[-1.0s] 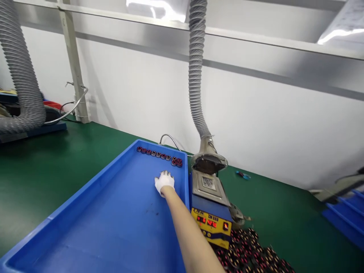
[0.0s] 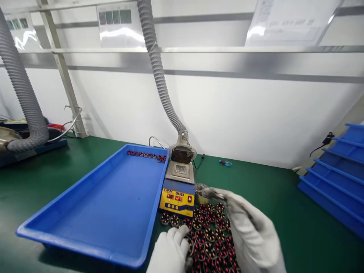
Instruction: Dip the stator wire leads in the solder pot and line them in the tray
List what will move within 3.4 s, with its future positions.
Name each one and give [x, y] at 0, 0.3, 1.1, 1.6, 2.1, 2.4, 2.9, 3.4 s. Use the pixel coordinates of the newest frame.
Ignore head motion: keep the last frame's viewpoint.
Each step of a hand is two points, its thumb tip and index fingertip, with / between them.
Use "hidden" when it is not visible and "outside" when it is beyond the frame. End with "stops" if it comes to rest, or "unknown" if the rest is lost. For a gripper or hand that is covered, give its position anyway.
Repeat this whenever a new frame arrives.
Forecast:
black stator with copper windings: [187, 246] [199, 196] [182, 194] [177, 193] [175, 197] [175, 196] [178, 198] [179, 201]
left hand: [183, 250]/[184, 243] [196, 205]/[196, 190] [182, 199]/[182, 187] [177, 196]/[183, 195] [169, 191]/[173, 194] [169, 195]/[173, 190] [165, 196]/[173, 194] [166, 198]/[172, 196]
right hand: [230, 200]/[218, 190] [209, 185]/[196, 178] [206, 190]/[201, 177] [182, 194]/[178, 187] [181, 194]/[175, 185] [183, 195]/[176, 185] [185, 196]/[174, 187] [188, 194]/[180, 190]

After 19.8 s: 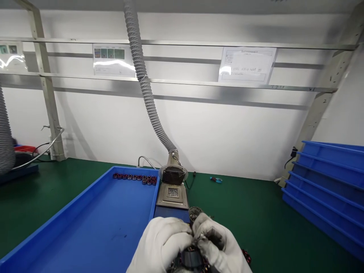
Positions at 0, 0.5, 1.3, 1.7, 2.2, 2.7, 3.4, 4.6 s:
black stator with copper windings: [192, 257] [184, 251] [180, 242] [173, 241] [178, 240] [183, 238] [177, 242] [173, 236]
left hand: [197, 268]/[193, 241] [188, 265]/[182, 234] [175, 257]/[177, 217] [168, 234]/[168, 238] [165, 242]/[172, 234] [152, 236]/[154, 215] [160, 247]/[168, 235] [176, 255]/[174, 219]
right hand: [205, 238]/[200, 247] [192, 238]/[186, 242] [189, 240]/[172, 224] [182, 242]/[170, 225] [184, 232]/[178, 217] [184, 232]/[177, 218] [183, 232]/[175, 220] [185, 224]/[175, 224]

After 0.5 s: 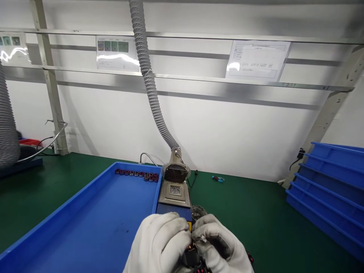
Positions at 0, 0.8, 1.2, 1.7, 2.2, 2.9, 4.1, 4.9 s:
black stator with copper windings: [191, 253] [186, 244] [179, 242] [184, 241] [188, 239] [183, 244] [177, 236] [173, 231]
left hand: [195, 268]/[188, 235] [181, 258]/[182, 217] [173, 235]/[173, 239] [170, 243]/[177, 234] [156, 236]/[160, 214] [165, 248]/[173, 236] [181, 256]/[180, 219] [167, 231]/[169, 237]
right hand: [199, 241]/[192, 243] [197, 243]/[177, 224] [189, 245]/[175, 225] [190, 233]/[183, 217] [189, 232]/[181, 218] [189, 233]/[180, 219] [190, 224]/[180, 223] [178, 231]/[174, 216]

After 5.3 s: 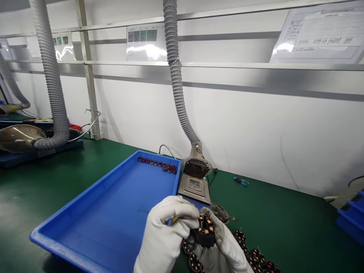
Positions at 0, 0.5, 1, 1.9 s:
black stator with copper windings: [204, 231] [201, 227] [199, 230] [196, 232]
left hand: [190, 225]/[202, 220] [191, 224]/[201, 228] [200, 207]/[203, 207] [192, 214]/[196, 210]
right hand: [210, 222]/[197, 210] [208, 220]/[199, 208] [195, 227]/[202, 231] unknown

